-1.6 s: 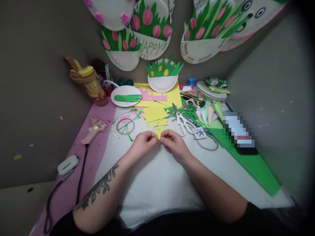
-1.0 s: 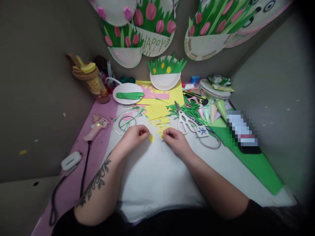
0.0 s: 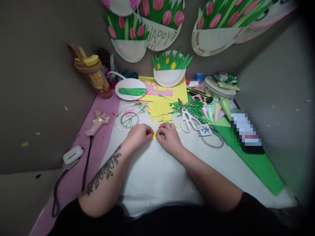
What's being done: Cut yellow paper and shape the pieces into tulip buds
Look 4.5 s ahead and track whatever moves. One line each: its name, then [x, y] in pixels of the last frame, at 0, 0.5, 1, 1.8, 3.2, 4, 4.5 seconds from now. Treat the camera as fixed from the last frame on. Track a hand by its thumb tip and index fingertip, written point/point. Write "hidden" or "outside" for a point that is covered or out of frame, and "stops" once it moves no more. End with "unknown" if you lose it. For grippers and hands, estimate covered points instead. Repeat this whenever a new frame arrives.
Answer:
right hand: [158, 134]/[156, 137] [158, 134]/[157, 137] [158, 134]/[157, 137] [161, 135]/[157, 134] [160, 142]/[154, 136] stops

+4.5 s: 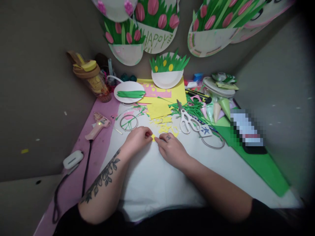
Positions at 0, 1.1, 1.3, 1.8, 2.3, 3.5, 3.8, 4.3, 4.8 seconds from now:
small yellow paper petal: [153, 137] [154, 137] [154, 137] [160, 134] [159, 134] [162, 134] stops
left hand: [149, 138]/[152, 136] [154, 139]/[153, 136] [155, 138]/[154, 137] [161, 137]/[158, 134] [162, 137]/[159, 132] [162, 132]/[159, 137] [162, 133]/[159, 137] [163, 133]/[159, 138] [163, 134]/[161, 136]
right hand: [160, 144]/[154, 139] [157, 138]/[156, 137] [158, 138]/[157, 140] [160, 136]/[163, 139] [160, 136]/[161, 137] [162, 137]/[159, 130] [162, 137]/[159, 131] [163, 136]/[160, 131] [166, 134]/[165, 135]

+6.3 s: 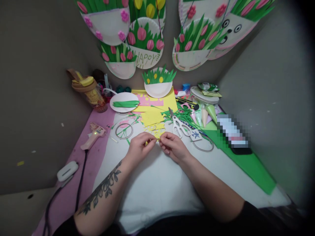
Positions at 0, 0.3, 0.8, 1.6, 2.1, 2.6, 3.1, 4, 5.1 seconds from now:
white-handled scissors: [177, 124] [177, 124] [177, 124] [177, 124] [177, 124] [177, 124] [177, 124] [177, 124] [190, 112]
small yellow paper petal: [158, 139] [158, 139] [158, 139] [159, 141] [159, 141] [156, 140] [158, 139] [160, 140] [155, 124]
left hand: [154, 140]/[156, 143] [156, 140]/[155, 142] [157, 139]/[155, 142] [158, 142]/[158, 145] [158, 142]/[157, 145] [156, 140]/[152, 145] [158, 139]/[156, 144] [160, 143]/[161, 144] [157, 123]/[155, 127]
right hand: [160, 139]/[161, 141] [160, 140]/[162, 142] [159, 140]/[160, 143] [159, 139]/[162, 142] [160, 138]/[162, 141] [157, 141]/[159, 143] [160, 141]/[161, 144] [162, 140]/[163, 143] [192, 121]/[187, 123]

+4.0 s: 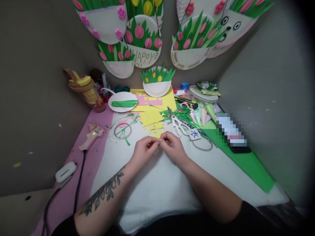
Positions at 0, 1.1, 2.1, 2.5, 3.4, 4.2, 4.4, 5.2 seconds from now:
white-handled scissors: [175, 123] [189, 111] [176, 126] stops
small yellow paper petal: [159, 140] [153, 124] [172, 106] [172, 106] [172, 107] stops
left hand: [158, 143]/[160, 144] [155, 123]/[153, 127] [171, 106]/[169, 111] [171, 106]/[169, 111] [171, 106]/[170, 111] [173, 108]/[172, 112] [173, 108]/[171, 112] [170, 110]/[169, 114]
right hand: [160, 140]/[161, 142] [190, 121]/[186, 122] [182, 138]/[170, 136] [182, 137]/[171, 137] [182, 138]/[171, 137] [183, 139]/[170, 137] [183, 139]/[170, 136] [185, 139]/[174, 138]

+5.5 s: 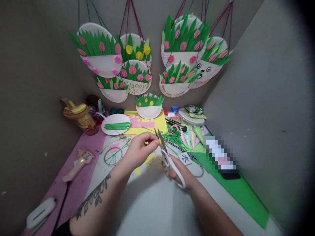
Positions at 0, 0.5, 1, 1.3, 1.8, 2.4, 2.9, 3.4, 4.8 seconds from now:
white-handled scissors: [165, 155] [166, 155] [168, 144] [167, 145] [169, 148] stops
small yellow paper petal: [159, 141] [160, 141] [159, 140] [164, 147] [149, 170] [155, 178] [146, 174] [154, 176] [154, 172]
left hand: [158, 142]/[156, 146] [158, 143]/[157, 146] [161, 140]/[155, 143] [168, 152]/[158, 151] [150, 171]/[150, 174] [152, 180]/[153, 181] [144, 174]/[146, 175] [151, 178]/[153, 176] [153, 177]/[153, 178]
right hand: [172, 173]/[165, 167] [172, 173]/[165, 167] [168, 153]/[172, 150] [171, 153]/[173, 145] [160, 165]/[156, 160] [157, 177]/[158, 179] [157, 175]/[158, 176] stops

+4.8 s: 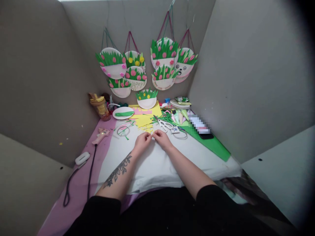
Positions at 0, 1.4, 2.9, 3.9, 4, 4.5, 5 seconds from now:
small yellow paper petal: [152, 134] [152, 134] [144, 128] [141, 138] stops
left hand: [151, 137]/[151, 139] [151, 137]/[151, 138] [142, 129]/[144, 128] [138, 139]/[140, 139] [138, 139]/[140, 139] [137, 138]/[138, 137] [123, 135]/[125, 137]
right hand: [152, 134]/[154, 136] [151, 134]/[153, 136] [150, 130]/[151, 130] [145, 139]/[144, 140] [145, 139]/[144, 140] [147, 138]/[145, 137] [149, 137]/[146, 137]

